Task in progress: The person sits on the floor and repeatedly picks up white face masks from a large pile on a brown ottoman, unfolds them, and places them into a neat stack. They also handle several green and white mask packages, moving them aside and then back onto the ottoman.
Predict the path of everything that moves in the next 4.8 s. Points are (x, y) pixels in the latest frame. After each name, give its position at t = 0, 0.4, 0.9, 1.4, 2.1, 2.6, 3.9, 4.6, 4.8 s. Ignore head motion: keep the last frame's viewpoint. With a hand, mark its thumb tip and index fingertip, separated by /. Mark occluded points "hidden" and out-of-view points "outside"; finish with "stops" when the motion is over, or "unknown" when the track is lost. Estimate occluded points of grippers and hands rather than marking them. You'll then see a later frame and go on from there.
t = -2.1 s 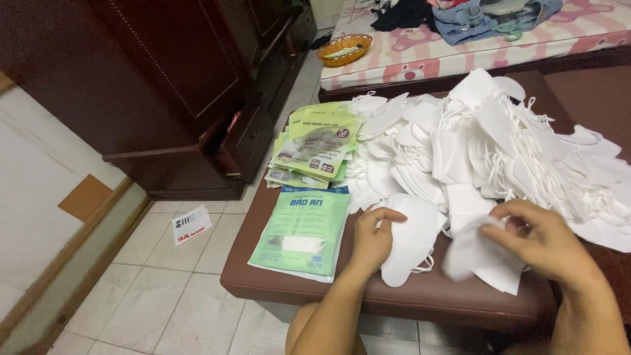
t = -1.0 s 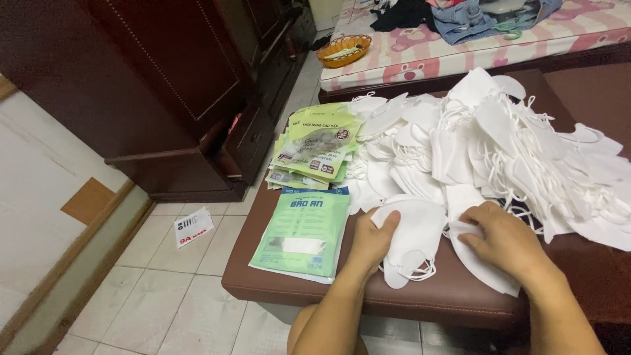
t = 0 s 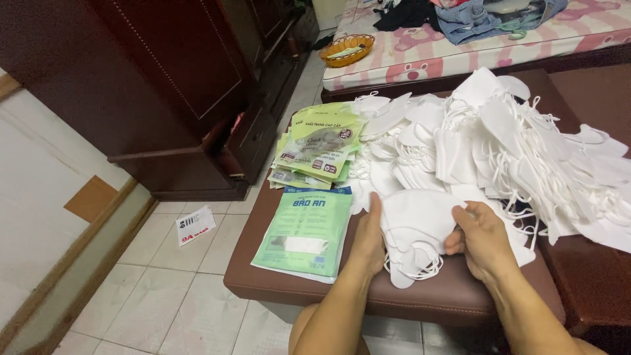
stack of white face masks: (412, 245) (412, 241) (414, 239) (414, 246) (403, 231) (410, 235) (414, 245) (404, 230) (404, 230)
white face mask: (513, 242) (483, 242) (483, 241) (440, 222) (406, 215) (415, 218) hidden hidden hidden
white face mask: hidden hidden hidden hidden (484, 235) (477, 234) (427, 231) (402, 207) (402, 207)
left hand: (383, 194)/(398, 203) (399, 212)/(402, 210) (405, 214)/(407, 206) (398, 209)/(407, 205) (388, 207)/(354, 178) (394, 212)/(368, 177) (405, 212)/(413, 209) (372, 202)/(371, 195) (375, 202)/(376, 195)
right hand: (456, 209)/(455, 210) (478, 236)/(478, 212) (477, 232)/(481, 218) (464, 208)/(468, 207) (480, 221)/(487, 205) (470, 239)/(473, 210) (450, 208)/(458, 209) (468, 233)/(476, 210) (465, 236)/(475, 207)

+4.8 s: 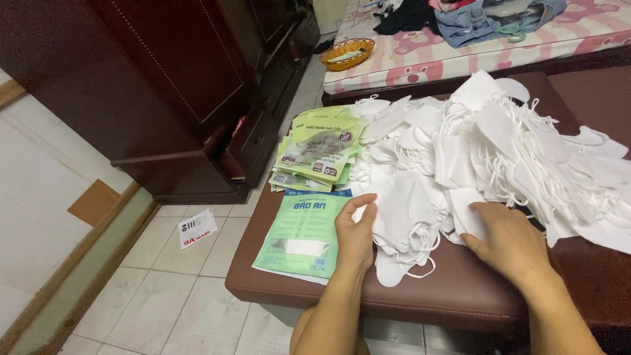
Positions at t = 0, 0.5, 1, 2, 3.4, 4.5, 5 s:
stack of white face masks: (404, 232) (403, 231) (398, 229) (399, 226) (401, 223) (385, 193) (432, 239)
white face mask: (467, 213) (521, 186) (554, 192) (396, 200) hidden hidden hidden
white face mask: hidden (467, 232) (467, 232) (465, 265) (412, 207) hidden hidden
small bunch of white face masks: hidden hidden hidden hidden hidden (482, 190) (485, 202)
left hand: (374, 205)/(375, 198) (374, 210)/(383, 200) (375, 205)/(377, 196) (369, 199)/(370, 198) (376, 203)/(372, 199) (347, 195)/(345, 193) (403, 215)/(400, 212)
right hand: (465, 238)/(474, 209) (548, 192)/(557, 190) (580, 188)/(579, 188) (451, 246)/(453, 211) (454, 209)/(457, 206) (488, 225)/(487, 198) (489, 210)/(511, 184)

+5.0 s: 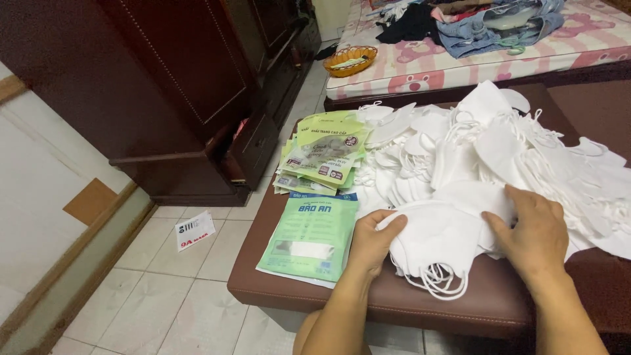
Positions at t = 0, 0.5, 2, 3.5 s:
stack of white face masks: (432, 242) (419, 232) (412, 231) (413, 232)
small bunch of white face masks: (483, 207) (475, 217) (469, 219) (469, 225)
left hand: (404, 218)/(401, 215) (397, 213)/(396, 209) (383, 212)/(391, 206) (383, 215)/(393, 208)
right hand: (488, 214)/(509, 189) (520, 200)/(521, 193) (498, 207)/(500, 199) (503, 221)/(503, 218)

